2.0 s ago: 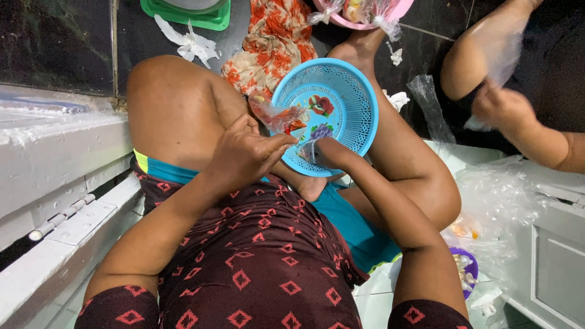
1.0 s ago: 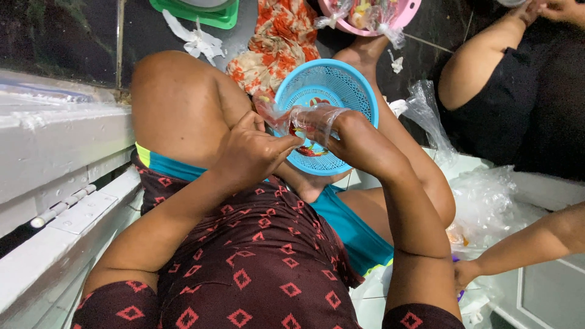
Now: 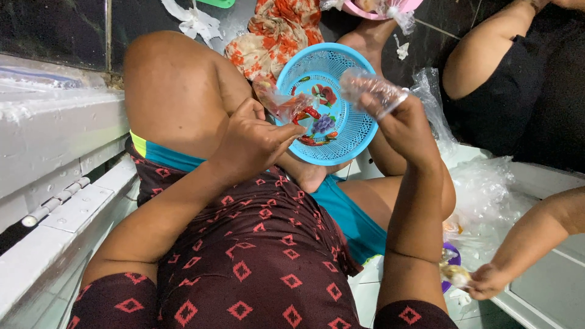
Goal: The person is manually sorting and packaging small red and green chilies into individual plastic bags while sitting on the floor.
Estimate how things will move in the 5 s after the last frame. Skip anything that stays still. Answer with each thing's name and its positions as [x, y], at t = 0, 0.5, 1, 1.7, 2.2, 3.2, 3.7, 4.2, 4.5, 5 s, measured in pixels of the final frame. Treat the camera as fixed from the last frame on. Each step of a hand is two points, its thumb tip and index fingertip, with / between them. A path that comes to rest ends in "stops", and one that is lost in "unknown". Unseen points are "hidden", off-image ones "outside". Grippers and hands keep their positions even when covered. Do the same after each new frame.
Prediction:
small empty clear plastic bag: [372, 92] [310, 98] [324, 126] [305, 138] [351, 103] [349, 92] [309, 123] [305, 142] stops
left hand: [295, 129]/[301, 130] [287, 127]/[294, 126] [282, 133]/[293, 130] [281, 134]/[291, 133] [289, 135]/[298, 134] [288, 135]/[299, 133] [288, 133]/[294, 135] [292, 136]/[298, 137] [295, 136]/[303, 136] [299, 134]/[307, 134]
right hand: [355, 99]/[347, 92] [286, 101]/[289, 94] [327, 135]/[330, 136] [304, 145]/[307, 145] [329, 105]/[329, 110] [320, 99]/[329, 96] [307, 129]/[308, 130] [311, 149]/[315, 152] [313, 150]/[317, 151] [300, 145]/[305, 146]

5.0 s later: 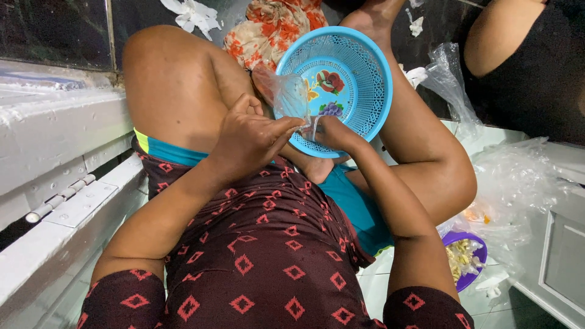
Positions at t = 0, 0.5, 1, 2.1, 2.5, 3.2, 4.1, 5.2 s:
small empty clear plastic bag: [313, 129] [349, 116] [346, 103] [340, 105] [364, 83] [322, 106] [310, 131] [315, 147]
handful of red and green chilies: hidden [327, 117] [301, 105] hidden hidden hidden hidden hidden
right hand: [304, 135]/[310, 136] [337, 124]/[330, 108] [324, 116]/[320, 95] [315, 112]/[310, 87] [343, 90]/[340, 82] [307, 116]/[308, 118] [316, 140]/[318, 138] [306, 150]/[324, 157]

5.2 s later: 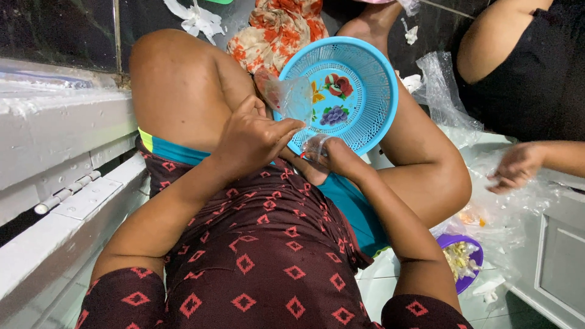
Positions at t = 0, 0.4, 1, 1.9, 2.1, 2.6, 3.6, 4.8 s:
small empty clear plastic bag: [315, 148] [318, 139] [353, 100] [352, 40] [278, 35] [276, 39] [360, 107] [440, 61]
left hand: [294, 123]/[297, 127] [294, 122]/[299, 126] [294, 123]/[300, 126] [286, 131]/[298, 135] [287, 139]/[296, 139] [294, 139]/[294, 141] [294, 134]/[299, 135] [291, 126]/[296, 127]
right hand: [307, 151]/[324, 158] [307, 146]/[310, 139] [339, 103]/[340, 91] [324, 48]/[324, 33] [268, 42]/[274, 40] [281, 42]/[284, 45] [348, 116]/[346, 79] [382, 117]/[383, 118]

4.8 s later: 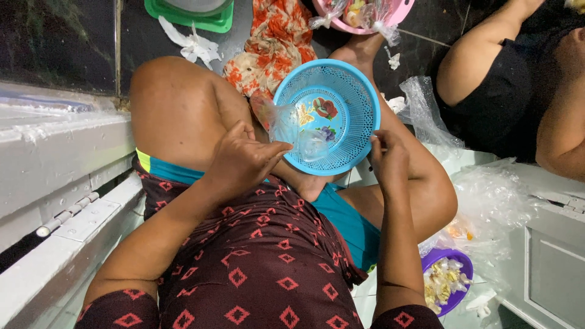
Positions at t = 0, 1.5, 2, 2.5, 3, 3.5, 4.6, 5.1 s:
clear plastic bag of chilies: [276, 119] [271, 128] [280, 125] [274, 123] [283, 125] [292, 135] [289, 151] [289, 148]
blue plastic basket: [325, 117] [434, 71] [416, 72] [394, 78] stops
left hand: [282, 148]/[287, 149] [267, 155]/[271, 151] [278, 152]/[284, 148] [270, 148]/[276, 146] [284, 156]/[293, 153] [305, 168]/[321, 157] [299, 180]/[301, 178] [297, 178]/[300, 177]
right hand: [368, 137]/[369, 138] [456, 112]/[470, 112] [426, 112]/[435, 113] [389, 127]/[393, 135] [291, 155]/[302, 102] [309, 156]/[310, 148] [260, 108]/[257, 109] [261, 106]/[257, 103]

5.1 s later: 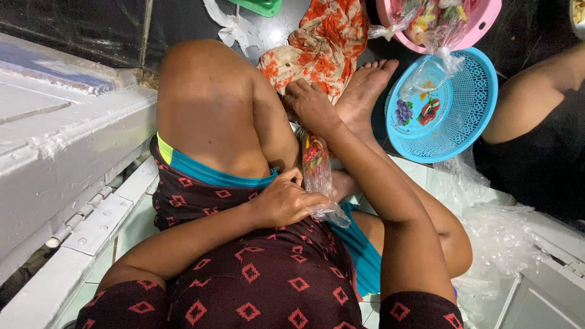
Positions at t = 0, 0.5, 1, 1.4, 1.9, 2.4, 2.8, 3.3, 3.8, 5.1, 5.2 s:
clear plastic bag of chilies: [316, 170] [315, 163] [315, 160] [314, 162] [313, 162] [311, 163] [310, 156] [316, 164] [319, 174] [348, 249] [345, 253]
white tissue: [234, 28] [234, 28] [234, 28] [234, 28] [234, 28] [221, 19] [318, 58] [364, 117] [338, 99] stops
left hand: [319, 204]/[322, 203] [318, 204]/[324, 202] [315, 202]/[324, 198] [313, 203]/[319, 200] [314, 204]/[320, 200] [312, 200]/[311, 196] [313, 196]/[318, 189] [314, 204]/[321, 198] [314, 209]/[322, 206] [358, 247]/[347, 245] [361, 254]/[353, 249]
right hand: [292, 106]/[288, 101] [290, 69]/[296, 61] [353, 80]/[356, 75] [439, 84]/[438, 79] [410, 106]/[416, 88] [238, 41]/[223, 29] [319, 70]/[312, 62] [366, 128]/[367, 112] [335, 207]/[338, 170] [367, 202]/[378, 183] [368, 212]/[380, 192]

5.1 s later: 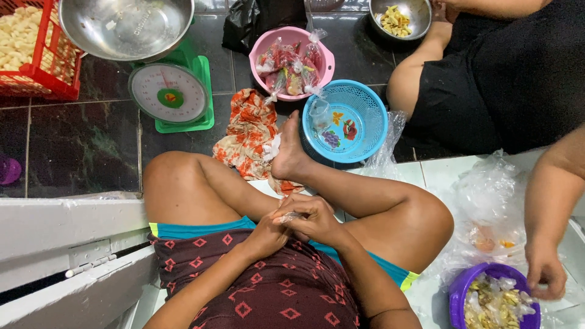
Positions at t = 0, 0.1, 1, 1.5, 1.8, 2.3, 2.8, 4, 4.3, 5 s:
clear plastic bag of chilies: [288, 218] [286, 221] [296, 223] [299, 240] [298, 254] [287, 227] [347, 236] [276, 209] [279, 219] [280, 215]
left hand: [303, 219]/[298, 224] [304, 220]/[302, 223] [288, 229]/[286, 223] [290, 253]/[297, 243] [294, 262]/[286, 265] [296, 251]/[286, 243] [309, 288]/[312, 269] [277, 219]/[281, 229] [276, 217]/[280, 232] [275, 231]/[293, 225]
right hand: [268, 169]/[265, 153] [274, 176]/[272, 159] [310, 226]/[312, 214] [329, 235]/[331, 254] [327, 243]/[327, 264] [292, 256]/[291, 265] [248, 196]/[241, 192] [278, 228]/[278, 212] [276, 232]/[281, 223] [286, 221]/[289, 219]

